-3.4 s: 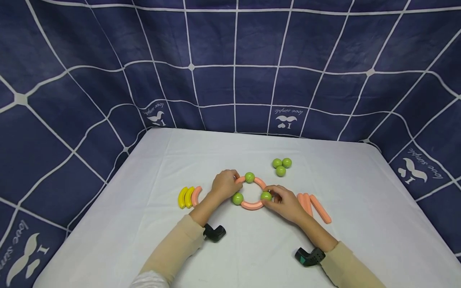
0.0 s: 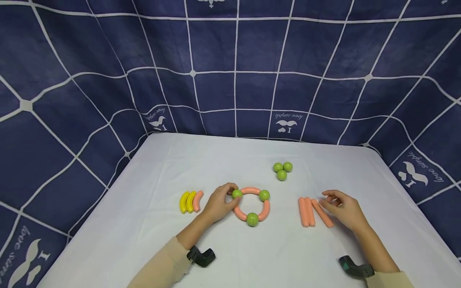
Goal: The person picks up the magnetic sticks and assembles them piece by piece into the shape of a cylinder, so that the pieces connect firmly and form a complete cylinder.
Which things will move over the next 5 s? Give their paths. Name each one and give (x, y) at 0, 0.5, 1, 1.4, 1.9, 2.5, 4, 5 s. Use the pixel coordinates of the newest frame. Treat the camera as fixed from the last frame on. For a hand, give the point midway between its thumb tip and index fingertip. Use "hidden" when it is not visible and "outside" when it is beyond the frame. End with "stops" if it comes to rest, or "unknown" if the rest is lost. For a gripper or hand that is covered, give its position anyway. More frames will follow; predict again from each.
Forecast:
straight pink magnetic stick: (322, 213) (321, 213) (323, 211) (319, 203) (302, 201) (278, 201) (255, 206) (255, 207)
right hand: (321, 199) (317, 210) (319, 210) (315, 201) (298, 200) (275, 199) (251, 212) (261, 191)

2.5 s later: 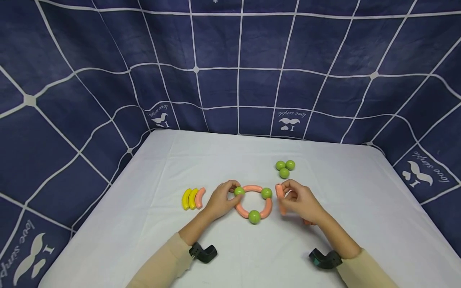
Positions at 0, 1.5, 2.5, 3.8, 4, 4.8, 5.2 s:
straight pink magnetic stick: (281, 199) (258, 204) (258, 205) (246, 194) (242, 190) (237, 178) (237, 177)
left hand: (238, 193) (239, 193) (245, 197) (244, 207) (241, 201) (237, 188) (237, 187)
right hand: (278, 197) (254, 209) (264, 189) (265, 196) (265, 198) (258, 207) (257, 207)

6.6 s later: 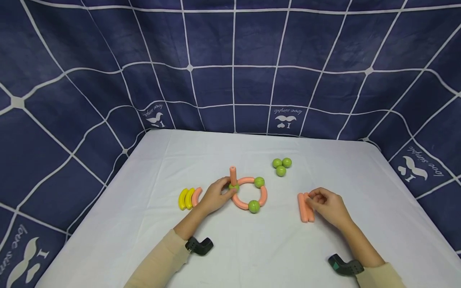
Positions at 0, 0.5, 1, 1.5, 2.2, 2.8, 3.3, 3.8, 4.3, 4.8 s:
straight pink magnetic stick: (309, 207) (316, 206) (314, 201) (296, 194) (271, 193) (254, 194) (253, 197) (255, 199) (257, 196) (258, 196)
left hand: (234, 186) (234, 186) (234, 187) (234, 186) (235, 186) (234, 186) (234, 187) (235, 186) (234, 187) (237, 200)
right hand: (309, 200) (315, 203) (313, 194) (296, 187) (272, 186) (255, 191) (255, 195) (255, 197) (264, 198) (262, 185)

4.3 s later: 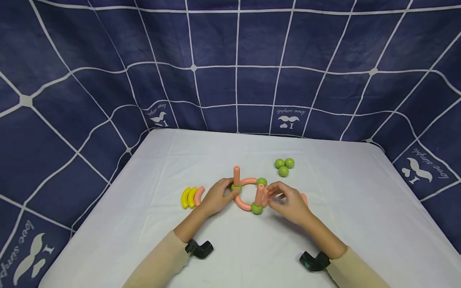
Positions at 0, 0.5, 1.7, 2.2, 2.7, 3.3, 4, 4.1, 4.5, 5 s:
straight pink magnetic stick: (236, 176) (236, 175) (245, 164) (254, 163) (260, 167) stops
straight pink magnetic stick: (259, 195) (260, 194) (242, 187) (234, 179) (234, 174) stops
straight pink magnetic stick: (304, 199) (304, 199) (304, 199) (304, 199) (304, 199) (304, 199) (304, 199) (309, 210) (307, 209) (300, 205)
left hand: (236, 186) (239, 200) (239, 202) (233, 188) (234, 183) stops
right hand: (266, 198) (264, 185) (260, 191) (257, 199) (251, 203) (262, 200) (301, 197) (303, 198) (300, 202) (290, 198)

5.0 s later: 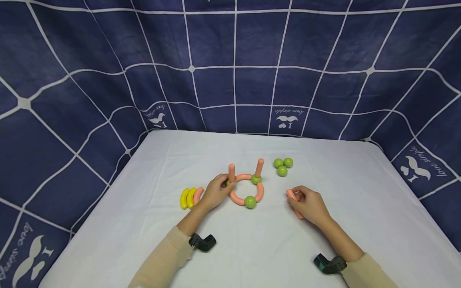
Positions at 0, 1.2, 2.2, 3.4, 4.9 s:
straight pink magnetic stick: (295, 204) (261, 190) (251, 190) stops
left hand: (232, 183) (232, 182) (232, 182) (252, 204) (248, 206)
right hand: (289, 197) (255, 185) (251, 193) (254, 180) (285, 171)

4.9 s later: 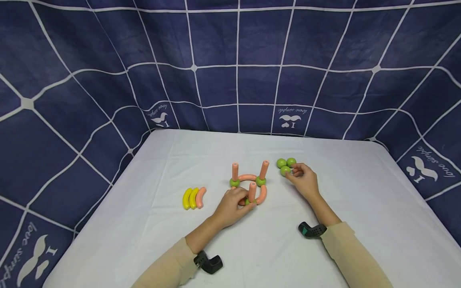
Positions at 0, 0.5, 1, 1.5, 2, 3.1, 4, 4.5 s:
green magnetic ball: (285, 170) (285, 170) (287, 171) (279, 173) (264, 177) (255, 180) (253, 178) (251, 176)
right hand: (288, 171) (286, 173) (286, 172) (278, 175) (264, 179) (260, 176) (259, 182) (262, 184)

